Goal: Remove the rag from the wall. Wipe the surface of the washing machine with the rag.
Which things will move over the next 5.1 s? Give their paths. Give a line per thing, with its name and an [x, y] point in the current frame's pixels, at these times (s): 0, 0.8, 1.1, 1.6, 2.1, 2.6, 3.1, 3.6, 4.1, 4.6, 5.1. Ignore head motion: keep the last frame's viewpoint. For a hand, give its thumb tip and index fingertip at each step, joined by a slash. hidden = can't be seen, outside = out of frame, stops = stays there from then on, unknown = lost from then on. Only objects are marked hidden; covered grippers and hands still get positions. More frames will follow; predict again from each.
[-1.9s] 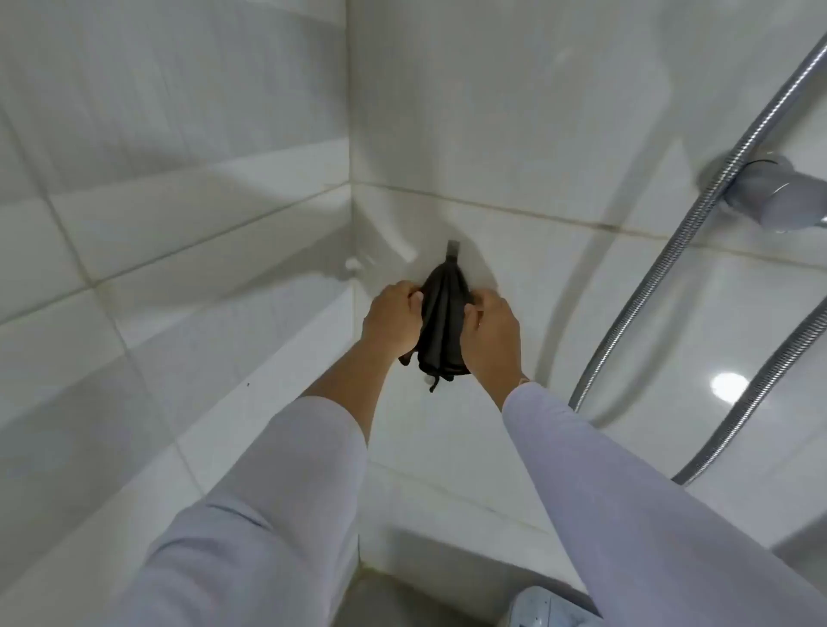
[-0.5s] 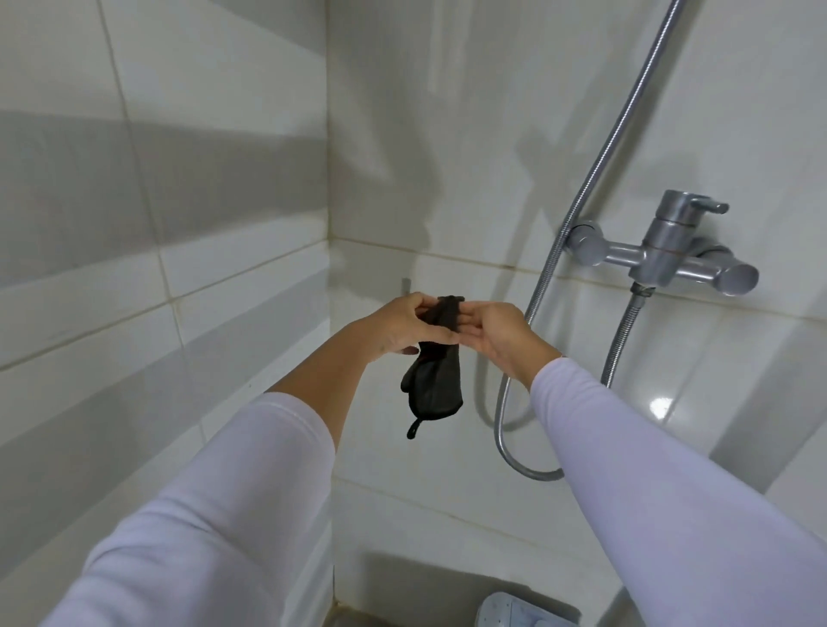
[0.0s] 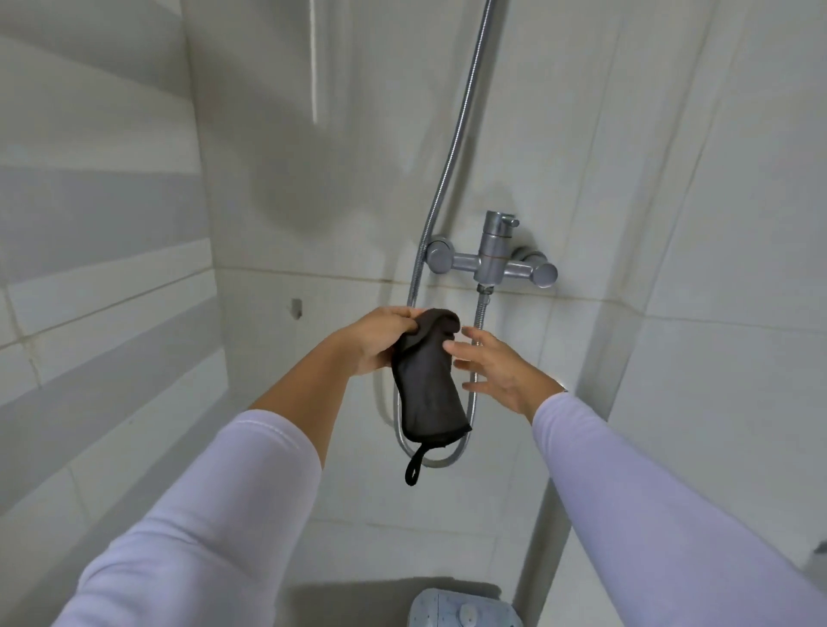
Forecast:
dark gray rag with a loop: [428, 384] [551, 444] [561, 473] [575, 502] [532, 564] outside outside [526, 618] [503, 615] outside [522, 617]
left hand: [414, 331]/[441, 326] [544, 426]/[534, 380] [541, 461]/[543, 441] [556, 485]/[551, 482] [519, 547]/[511, 539] [505, 618]/[495, 601] outside outside/[462, 605] outside/[470, 609] outside/[470, 610] outside/[474, 619]
right hand: [442, 345]/[450, 335] [565, 428]/[584, 386] [575, 481]/[572, 456] [588, 501]/[583, 489] [545, 563]/[541, 551] outside outside outside/[527, 612] outside/[501, 606] outside outside/[521, 622]

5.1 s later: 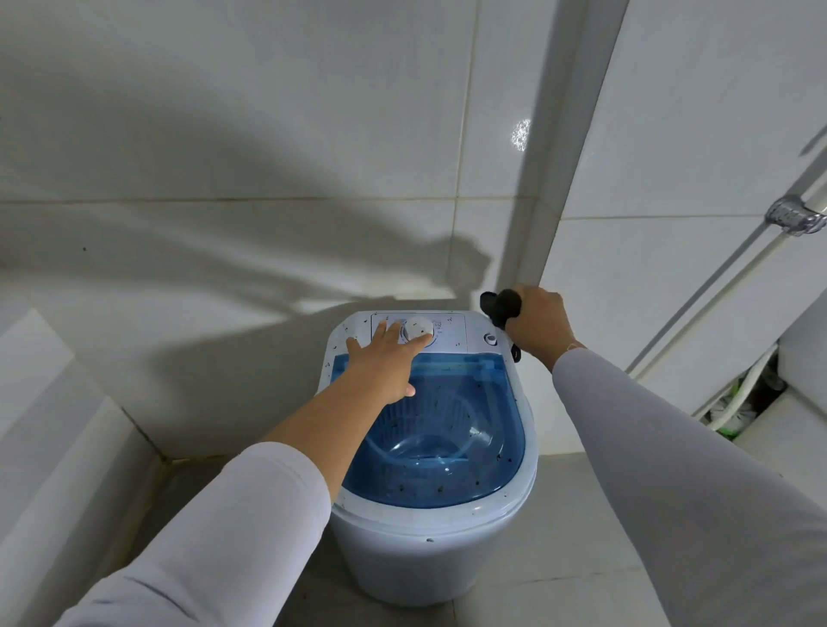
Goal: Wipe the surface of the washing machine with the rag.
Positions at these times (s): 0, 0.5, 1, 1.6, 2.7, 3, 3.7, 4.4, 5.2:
dark gray rag with a loop: [501, 308] [481, 319] [502, 338] [515, 366] [520, 400] [520, 405] [538, 463] [489, 514] [405, 530]
left hand: [408, 387]/[426, 328] [407, 389]/[427, 328] [406, 388]/[427, 328] [405, 386]/[425, 329] [404, 435]/[408, 360] [407, 446]/[414, 368] [403, 449]/[410, 375] [399, 452]/[405, 381] [404, 449]/[402, 376]
right hand: [515, 318]/[501, 315] [487, 330]/[478, 315] [516, 353]/[507, 345] [524, 378]/[512, 368] [525, 415]/[518, 403] [528, 421]/[520, 411] [555, 480]/[535, 469] [501, 533]/[487, 513] [409, 549]/[403, 523]

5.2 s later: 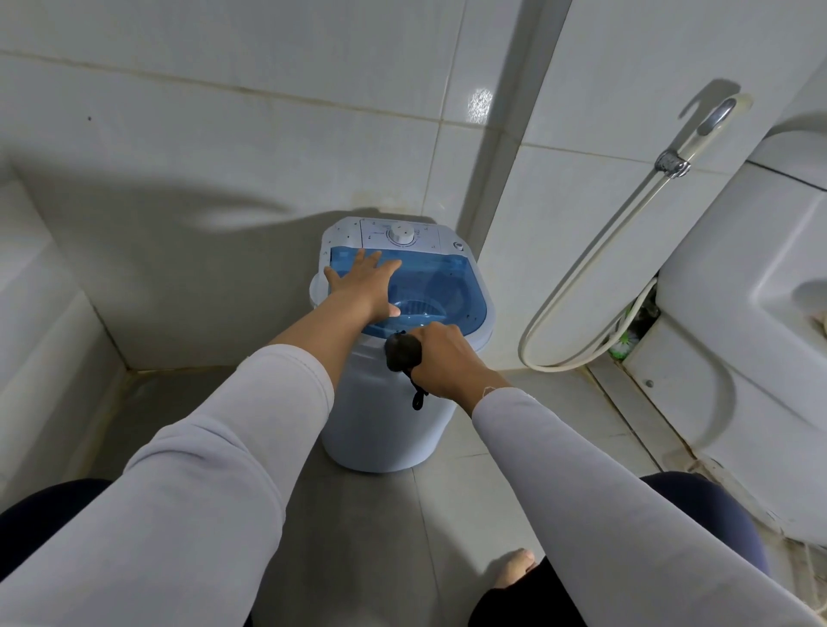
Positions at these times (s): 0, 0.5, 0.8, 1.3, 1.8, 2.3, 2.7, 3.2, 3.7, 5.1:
dark gray rag with a loop: [404, 353] [443, 349] [466, 282] [399, 314] [399, 334] [392, 335] [382, 335] [363, 325] [341, 313] [330, 271]
left hand: [397, 309]/[395, 257] [394, 295]/[362, 248] [396, 322]/[324, 284] [411, 343]/[310, 326] [410, 348]/[310, 322] [412, 345]/[313, 320] [411, 346]/[312, 320] [411, 347]/[312, 321] [409, 346]/[314, 322] [359, 328]/[276, 283]
right hand: [408, 363]/[401, 351] [449, 352]/[425, 341] [484, 282]/[443, 267] [415, 309]/[373, 321] [416, 353]/[376, 338] [389, 340]/[372, 341] [391, 335]/[362, 342] [369, 324]/[341, 333] [347, 308]/[322, 314] [318, 270]/[306, 274]

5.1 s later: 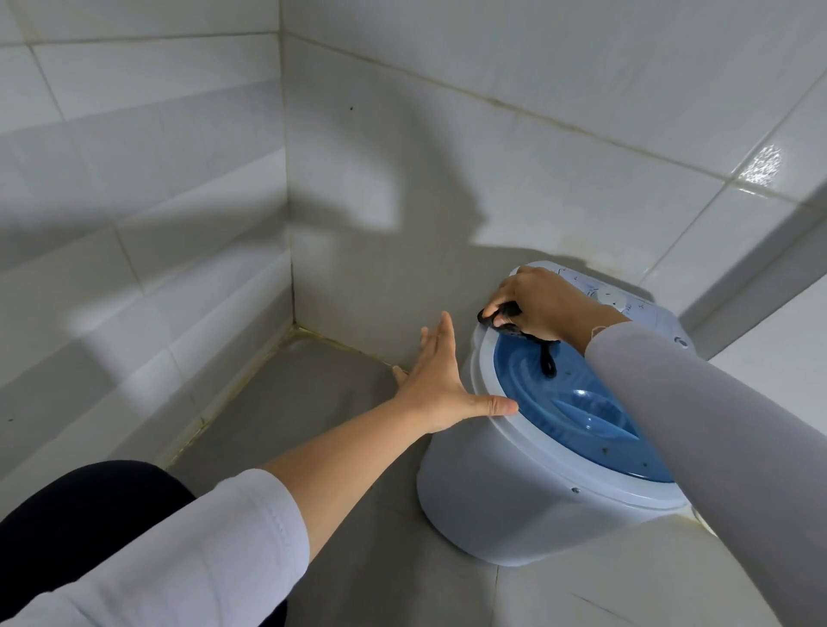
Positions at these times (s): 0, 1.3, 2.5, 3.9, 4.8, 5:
dark gray rag with a loop: [507, 319] [523, 289] [595, 279] [642, 255] [646, 315] [643, 325]
left hand: [518, 406]/[445, 312] [515, 339]/[472, 262] stops
right hand: [494, 313]/[479, 312] [540, 292]/[507, 281] [591, 269]/[586, 255] [654, 245]/[625, 235] [659, 314]/[630, 298] [656, 327]/[625, 313]

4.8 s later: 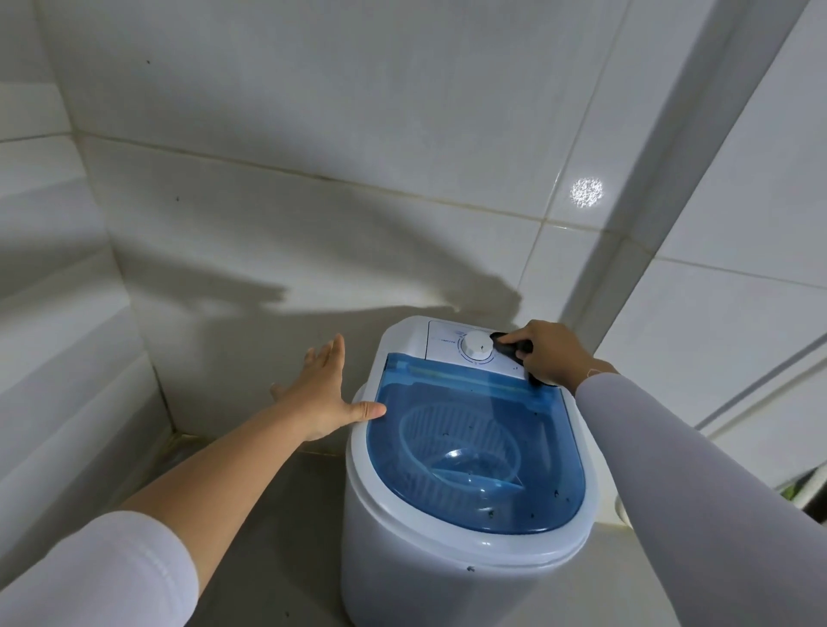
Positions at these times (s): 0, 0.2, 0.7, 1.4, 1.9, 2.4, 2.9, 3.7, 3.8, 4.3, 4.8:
dark gray rag with a loop: [514, 349] [513, 360] [532, 367] [481, 341] [505, 336] [390, 344] [375, 364] [403, 368] [416, 370] [474, 378] [540, 396]
left hand: [385, 405]/[336, 329] [385, 406]/[337, 329] [385, 404]/[338, 328] [385, 405]/[338, 329] [385, 400]/[325, 334] [388, 436]/[328, 360] [387, 432]/[331, 360] [386, 431]/[324, 357] [384, 431]/[324, 357] stops
right hand: [524, 346]/[498, 336] [523, 360]/[496, 351] [542, 352]/[515, 350] [494, 345]/[462, 334] [511, 325]/[487, 305] [399, 340]/[379, 317] [381, 362]/[365, 343] [431, 371]/[393, 358] [443, 372]/[408, 363] [499, 386]/[461, 372] [564, 404]/[527, 388]

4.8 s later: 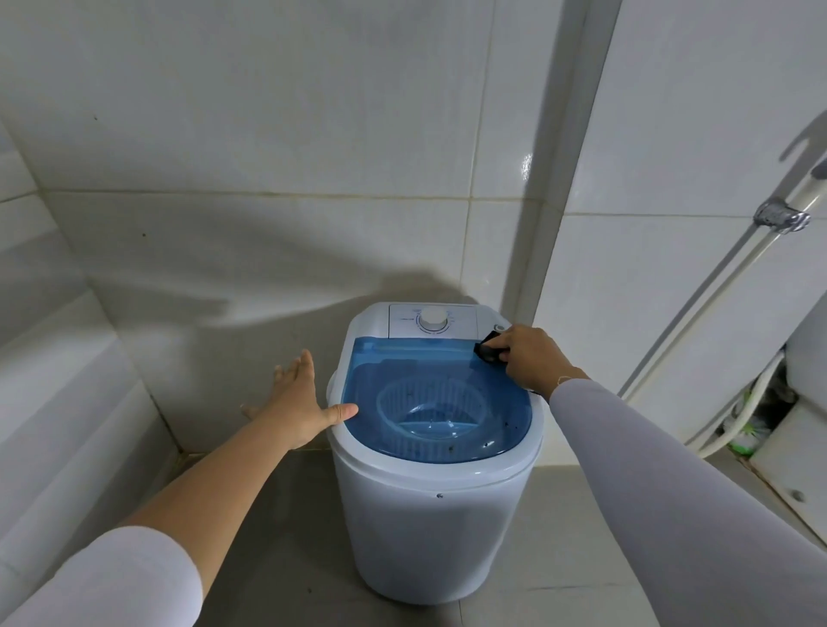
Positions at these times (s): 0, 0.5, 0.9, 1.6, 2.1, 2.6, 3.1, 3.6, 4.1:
dark gray rag with a loop: [491, 350] [418, 313] [347, 366] [386, 364] [426, 361] [468, 363] [517, 373] [346, 364] [365, 382]
left hand: [355, 406]/[299, 346] [358, 402]/[303, 345] [357, 401]/[298, 351] [357, 401]/[297, 351] [356, 401]/[296, 351] [355, 401]/[297, 350] [357, 400]/[299, 342] [354, 436]/[283, 374] [373, 428]/[305, 367]
right hand: [511, 353]/[480, 346] [440, 304]/[406, 303] [362, 361]/[350, 370] [400, 366]/[378, 359] [440, 363]/[416, 358] [483, 367]/[458, 357] [525, 374]/[501, 365] [358, 359]/[335, 352] [375, 393]/[355, 375]

